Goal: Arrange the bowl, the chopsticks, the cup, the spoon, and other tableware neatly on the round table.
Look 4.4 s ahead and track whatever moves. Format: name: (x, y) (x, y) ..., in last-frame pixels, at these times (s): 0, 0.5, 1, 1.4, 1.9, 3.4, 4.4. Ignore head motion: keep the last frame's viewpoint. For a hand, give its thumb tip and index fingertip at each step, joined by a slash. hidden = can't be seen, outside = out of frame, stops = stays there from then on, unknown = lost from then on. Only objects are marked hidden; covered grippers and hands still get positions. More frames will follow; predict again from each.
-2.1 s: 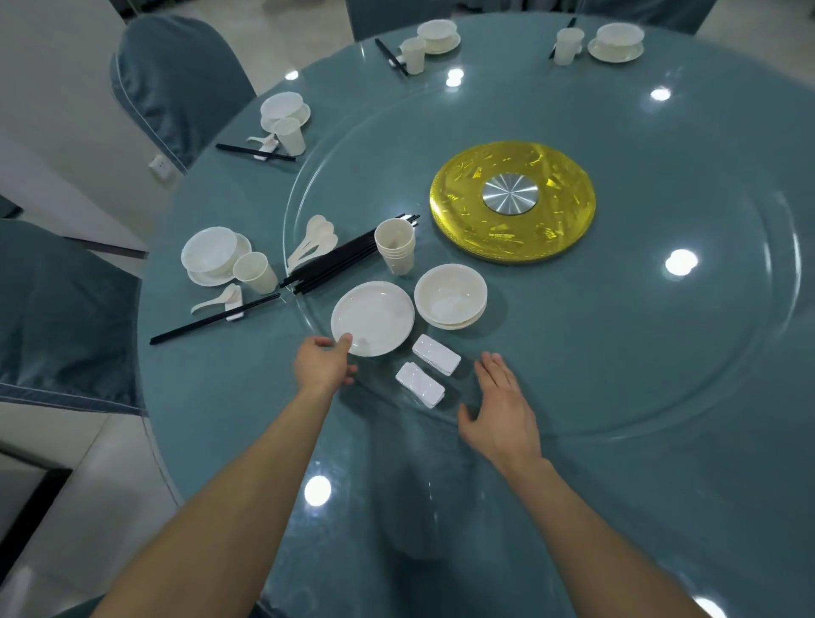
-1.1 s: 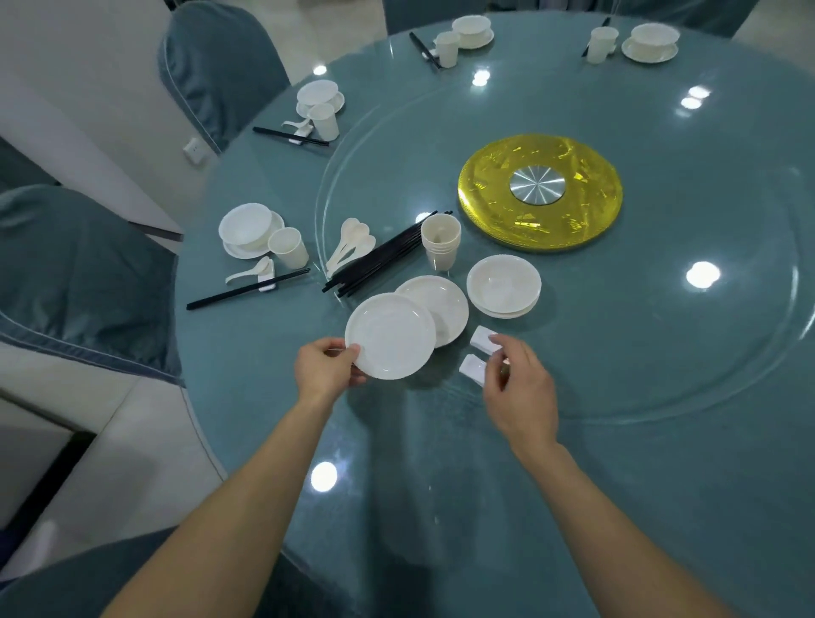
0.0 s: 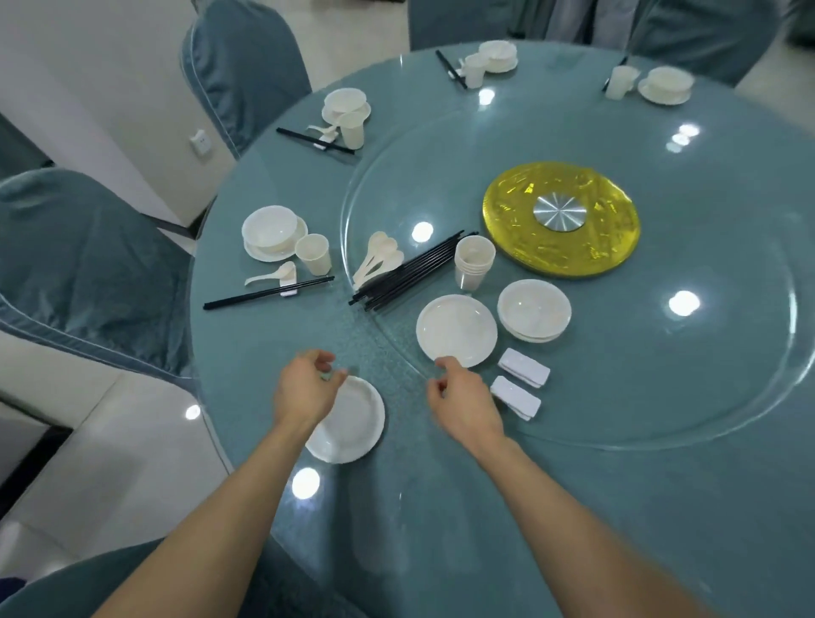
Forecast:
white bowl: (534, 307) (539, 305) (537, 301) (458, 314) (342, 402) (342, 412) (342, 412)
white chopstick rest: (516, 396) (516, 396) (516, 396) (516, 396) (516, 396) (460, 420) (408, 447)
left hand: (346, 369)/(333, 361) (477, 314)/(468, 304) (503, 319)/(496, 300) (417, 328)/(417, 316) (311, 416)/(309, 398) (362, 377)/(359, 366) (373, 314)/(369, 316)
right hand: (437, 379)/(439, 362) (559, 321)/(572, 314) (556, 320)/(564, 311) (491, 330)/(491, 316) (376, 412)/(380, 402) (459, 428)/(466, 418) (420, 390)/(435, 383)

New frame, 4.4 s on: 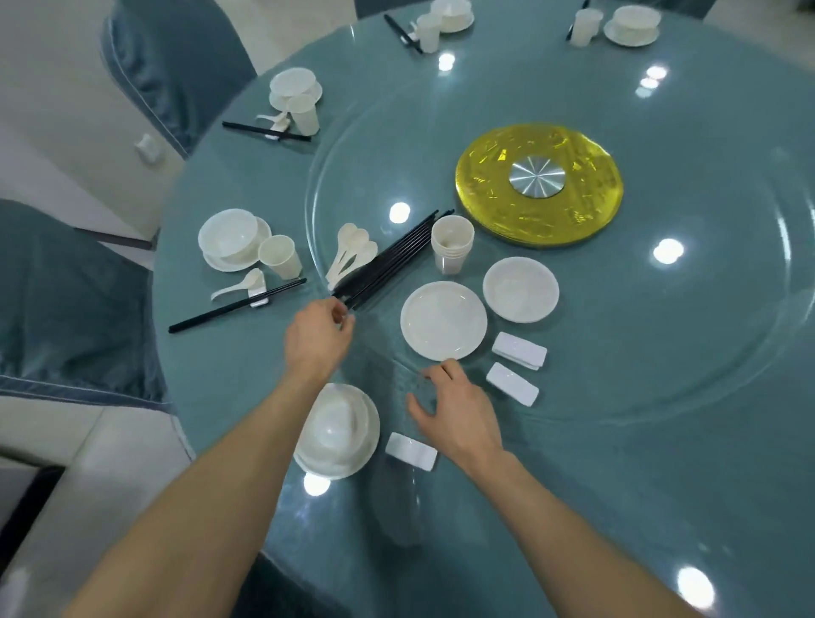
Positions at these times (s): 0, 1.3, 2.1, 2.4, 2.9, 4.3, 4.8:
pair of black chopsticks: hidden (381, 295) (410, 393) (416, 424) (422, 464) (416, 466) (415, 489)
left hand: (351, 315)/(347, 317) (342, 353)/(338, 362) (373, 524)/(370, 503) (387, 562)/(382, 526) (404, 591)/(404, 575) (391, 562)/(378, 555) (377, 498)/(368, 489)
right hand: (412, 390)/(427, 380) (413, 380)/(412, 377) (406, 447)/(390, 456) (415, 480)/(402, 492) (416, 509)/(413, 523) (437, 495)/(430, 508) (432, 453)/(428, 462)

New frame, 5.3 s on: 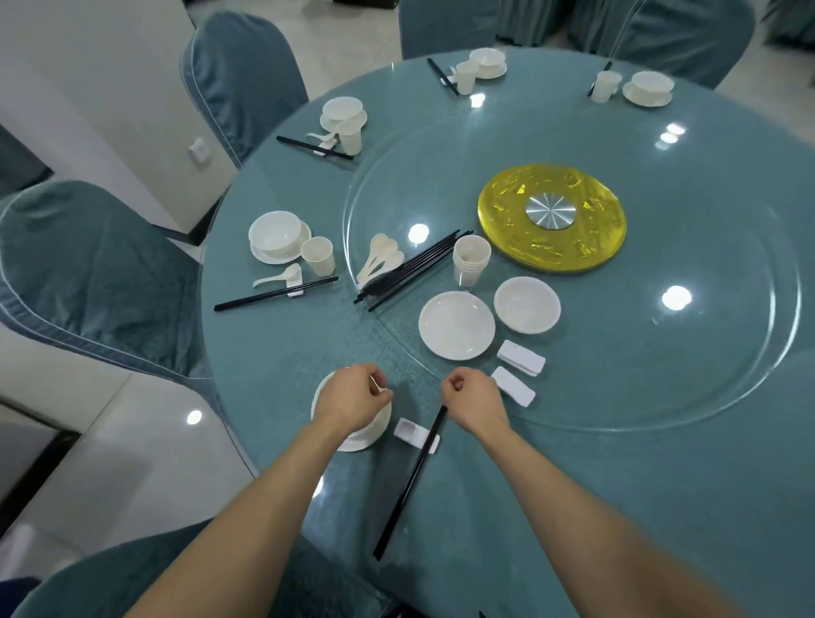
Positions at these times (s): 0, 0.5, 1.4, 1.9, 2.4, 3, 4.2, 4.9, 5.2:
white soup spoon: hidden hidden (386, 251) (384, 251) (382, 354) (401, 431) (401, 435) stops
left hand: (388, 393)/(382, 391) (378, 356)/(373, 357) (367, 275)/(368, 273) (365, 268)/(367, 272) (368, 369)/(368, 373) (384, 449)/(386, 454) (389, 458)/(378, 462) (404, 432)/(386, 437) (433, 324)/(419, 291)
right hand: (451, 383)/(445, 396) (451, 358)/(445, 368) (444, 325)/(439, 331) (447, 328)/(442, 334) (450, 350)/(448, 359) (446, 367)/(443, 377) (448, 354)/(443, 362) (450, 344)/(445, 352) (478, 316)/(472, 318)

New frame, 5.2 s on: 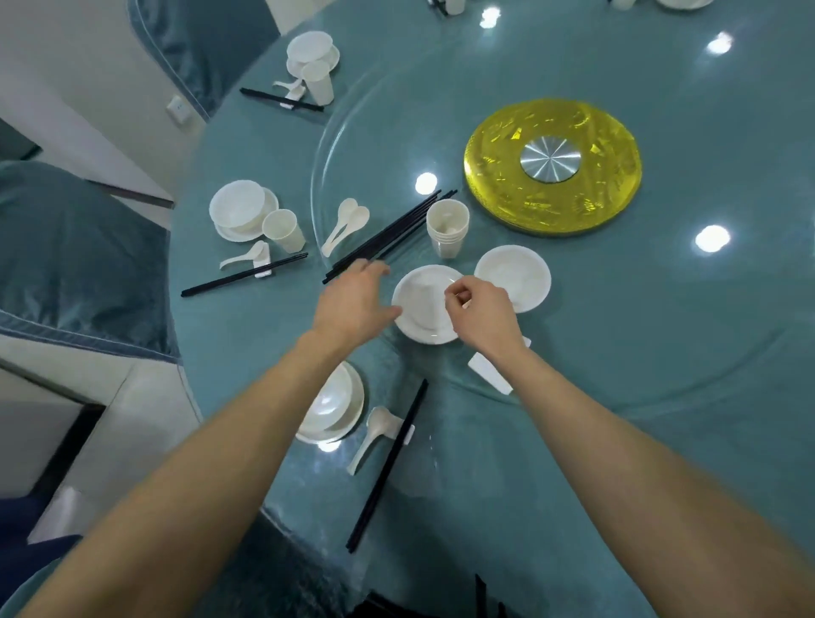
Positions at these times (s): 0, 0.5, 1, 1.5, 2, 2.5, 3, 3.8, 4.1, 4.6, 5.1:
white paper cup: hidden hidden hidden (517, 239) (497, 243) (388, 288) (387, 373) (391, 384) stops
left hand: (401, 308)/(386, 271) (458, 249)/(458, 202) (456, 221)/(447, 196) (470, 228)/(452, 189) (455, 217)/(444, 191) (409, 314)/(393, 278) (399, 399)/(391, 355) (419, 383)/(397, 326) (407, 371)/(380, 321) (446, 361)/(422, 317) (447, 351)/(429, 313)
right hand: (453, 297)/(447, 298) (494, 272)/(498, 260) (453, 252)/(473, 204) (509, 262)/(530, 218) (492, 267)/(512, 219) (450, 315)/(456, 272) (464, 334)/(468, 298) (497, 357)/(502, 326) (482, 347)/(489, 316) (520, 373)/(526, 346) (522, 366)/(523, 342)

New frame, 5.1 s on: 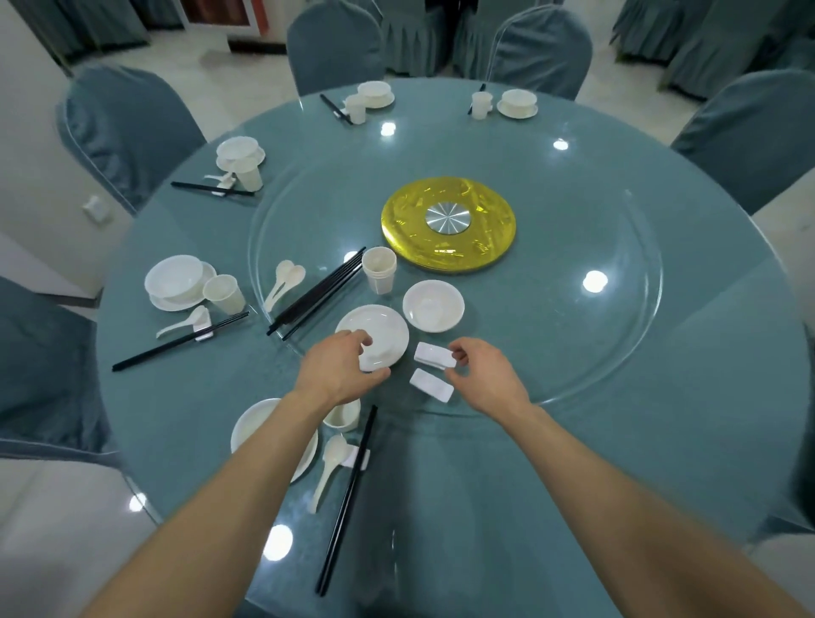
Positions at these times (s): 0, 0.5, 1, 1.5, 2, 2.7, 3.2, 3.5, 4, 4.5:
white plate: (373, 336) (373, 336) (373, 336) (373, 336) (373, 336) (473, 362) (500, 358) (523, 378) (549, 443) (540, 480)
left hand: (389, 367)/(369, 339) (371, 348)/(361, 338) (373, 344)/(363, 336) (379, 348)/(370, 341) (376, 347)/(369, 333) (417, 386)/(425, 367) (433, 388)/(438, 364) (464, 372)/(460, 367) (508, 437)/(507, 425) (500, 475)/(493, 457)
right hand: (453, 371)/(451, 352) (473, 373)/(471, 353) (487, 380)/(481, 353) (523, 375)/(511, 349) (503, 367)/(493, 366) (511, 380)/(509, 394) (538, 364)/(537, 377) (566, 384)/(563, 397) (592, 446)/(589, 437) (576, 464)/(585, 477)

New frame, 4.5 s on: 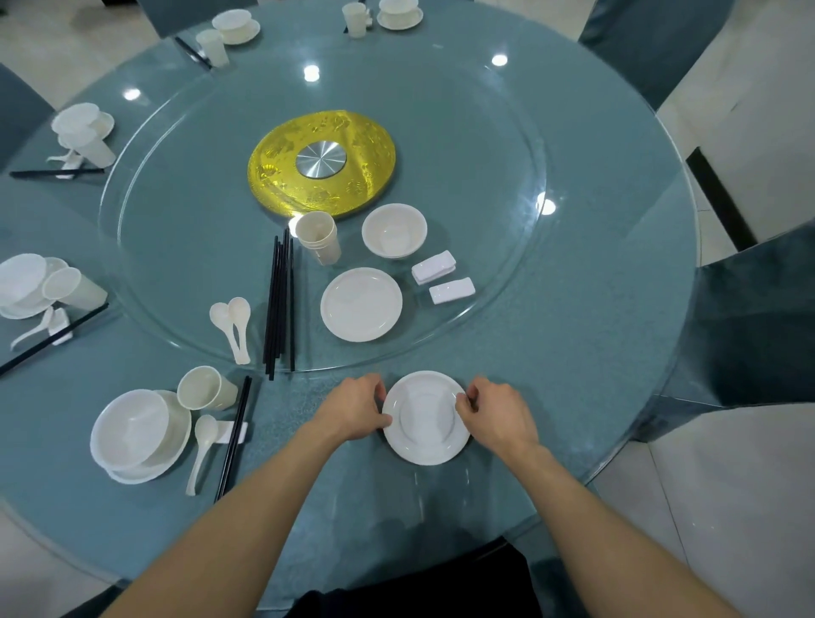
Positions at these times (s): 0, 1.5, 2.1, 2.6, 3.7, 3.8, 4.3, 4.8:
white bowl: (395, 231) (399, 231) (404, 218) (426, 339) (424, 406) stops
white chopstick rest: (452, 291) (452, 291) (452, 291) (452, 291) (450, 290) (450, 290) (472, 300) (496, 357)
left hand: (387, 420)/(380, 403) (362, 227)/(368, 217) (370, 211)/(371, 203) (395, 324)/(390, 325) (408, 317)/(401, 313) (408, 313)/(402, 311) (412, 320)/(409, 315) (426, 334)/(420, 330)
right hand: (463, 394)/(475, 404) (438, 232)/(436, 237) (439, 209)/(443, 211) (467, 331)/(462, 325) (471, 283)/(479, 309) (468, 282)/(481, 309) (489, 300)/(498, 310) (514, 352)/(522, 358)

